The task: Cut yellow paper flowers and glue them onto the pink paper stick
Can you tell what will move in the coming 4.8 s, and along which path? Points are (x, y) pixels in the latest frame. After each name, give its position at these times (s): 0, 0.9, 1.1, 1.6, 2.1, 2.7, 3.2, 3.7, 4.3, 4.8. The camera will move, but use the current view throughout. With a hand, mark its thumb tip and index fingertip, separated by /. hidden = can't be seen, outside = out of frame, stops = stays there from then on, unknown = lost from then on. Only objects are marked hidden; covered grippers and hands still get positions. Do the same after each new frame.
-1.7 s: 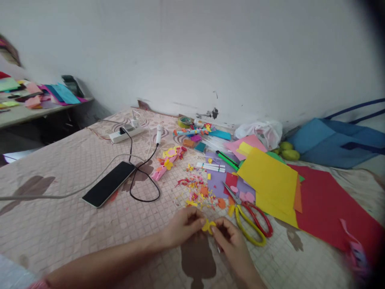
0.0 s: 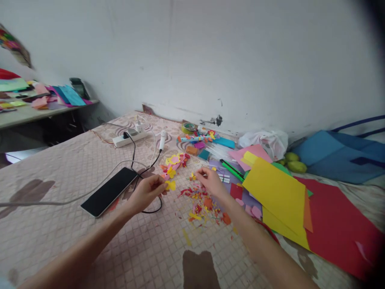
yellow paper flower: (171, 185) (172, 183) (172, 184) (173, 187) (187, 173) (193, 169) (195, 167) (190, 166) (197, 177) (198, 180)
left hand: (169, 185)/(166, 189) (169, 182)/(168, 186) (168, 182)/(168, 186) (171, 186)/(169, 189) (186, 173)/(180, 176) (190, 168)/(188, 171) (192, 167)/(192, 171) (189, 167)/(188, 170) (195, 177)/(193, 180) (197, 181)/(193, 184)
right hand: (197, 174)/(197, 178) (186, 162)/(189, 164) (184, 165)/(187, 166) (190, 169)/(192, 172) (190, 179)/(194, 181) (193, 181)/(195, 181) (192, 180)/(194, 181) (194, 182)/(196, 184) (199, 178)/(199, 179) (199, 182)/(201, 185)

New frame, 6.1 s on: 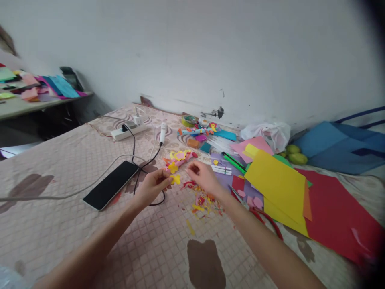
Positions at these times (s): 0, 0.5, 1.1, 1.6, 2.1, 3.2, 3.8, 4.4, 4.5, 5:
yellow paper flower: (176, 179) (154, 184) (167, 176) (193, 171) (195, 175) (196, 174) (196, 160) stops
white hot glue gun: (163, 132) (162, 132) (218, 158) (232, 176) (229, 182) (233, 186) (240, 186) stops
left hand: (174, 180)/(170, 182) (150, 182)/(150, 186) (163, 176)/(162, 179) (184, 173)/(189, 175) (187, 179)/(194, 180) (188, 176)/(193, 178) (196, 161)/(193, 163) stops
right hand: (187, 170)/(188, 173) (157, 130)/(160, 129) (217, 167)/(223, 178) (233, 188)/(235, 197) (226, 195)/(230, 206) (230, 200)/(240, 213) (238, 198)/(242, 212) (238, 199)/(242, 213) (238, 199)/(240, 213) (239, 200)/(244, 214)

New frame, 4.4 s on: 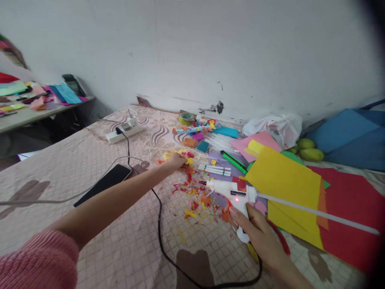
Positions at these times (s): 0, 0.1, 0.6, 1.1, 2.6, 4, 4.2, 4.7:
yellow paper flower: hidden hidden hidden hidden hidden hidden (195, 174) (200, 181)
white hot glue gun: (234, 193) (234, 194) (236, 194) (238, 194) (239, 194) (231, 174) (230, 170) (223, 167)
left hand: (188, 162)/(190, 163) (188, 162)/(190, 163) (188, 162)/(190, 163) (188, 162)/(190, 163) (192, 161)/(189, 162) (185, 160)/(183, 159) (192, 171)/(193, 172) (195, 180)/(193, 182)
right hand: (231, 208)/(236, 224) (231, 208)/(234, 223) (233, 209)/(238, 224) (234, 210)/(239, 224) (236, 210)/(239, 222) (227, 185)/(227, 195) (218, 180)/(219, 180) (210, 181)/(213, 179)

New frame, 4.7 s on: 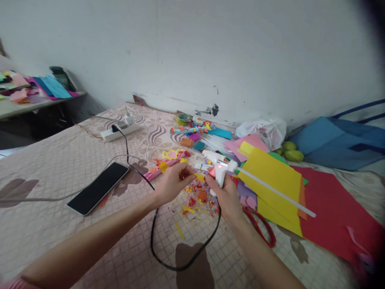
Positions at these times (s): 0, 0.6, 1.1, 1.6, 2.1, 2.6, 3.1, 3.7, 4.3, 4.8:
yellow paper flower: (199, 177) (189, 185) (188, 185) (185, 181) (177, 168) (178, 158) (179, 154) stops
white hot glue gun: (220, 165) (230, 197) (229, 197) (227, 198) (228, 194) (226, 191) (229, 193) stops
left hand: (194, 177)/(192, 179) (181, 184)/(186, 186) (180, 185)/(185, 187) (178, 184)/(183, 185) (175, 172)/(175, 173) (176, 159)/(173, 162) (176, 154)/(175, 157) (178, 151)/(177, 152) (179, 152)/(177, 154) (179, 153)/(177, 156)
right hand: (208, 177)/(211, 176) (224, 210)/(228, 235) (222, 209)/(226, 233) (221, 211)/(226, 234) (222, 206)/(225, 230) (222, 203)/(223, 221) (225, 204)/(226, 223) (226, 206)/(228, 224) (227, 205)/(229, 225) (228, 205)/(230, 226)

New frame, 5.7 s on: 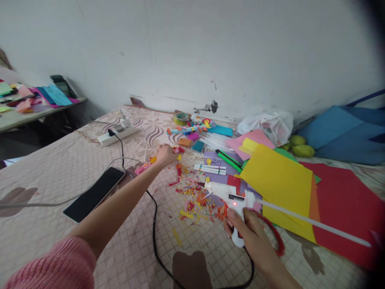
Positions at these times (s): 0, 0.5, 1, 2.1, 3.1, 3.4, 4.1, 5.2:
white hot glue gun: (232, 197) (232, 198) hidden (140, 160) (140, 160) (140, 160) (140, 160) (124, 142)
pink paper stick with flowers: (153, 158) (153, 158) (153, 158) (162, 155) (164, 156) (164, 157) (165, 157) (151, 162)
left hand: (178, 155)/(174, 157) (176, 152)/(174, 151) (160, 168)/(160, 170) (146, 176)/(145, 177) (145, 179)/(145, 177) (145, 180)/(146, 177) (146, 179)/(146, 178) (133, 156)/(135, 155)

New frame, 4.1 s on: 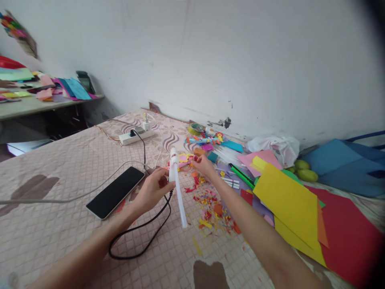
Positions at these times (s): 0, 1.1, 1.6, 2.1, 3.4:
white hot glue gun: (173, 165) (158, 146) (165, 148) hidden (166, 144)
left hand: (175, 183)/(173, 182) (164, 159)/(163, 159) (167, 152)/(165, 150) unknown
right hand: (193, 161)/(198, 163) (172, 191)/(169, 187) (141, 222)/(136, 210) (150, 223)/(145, 217) unknown

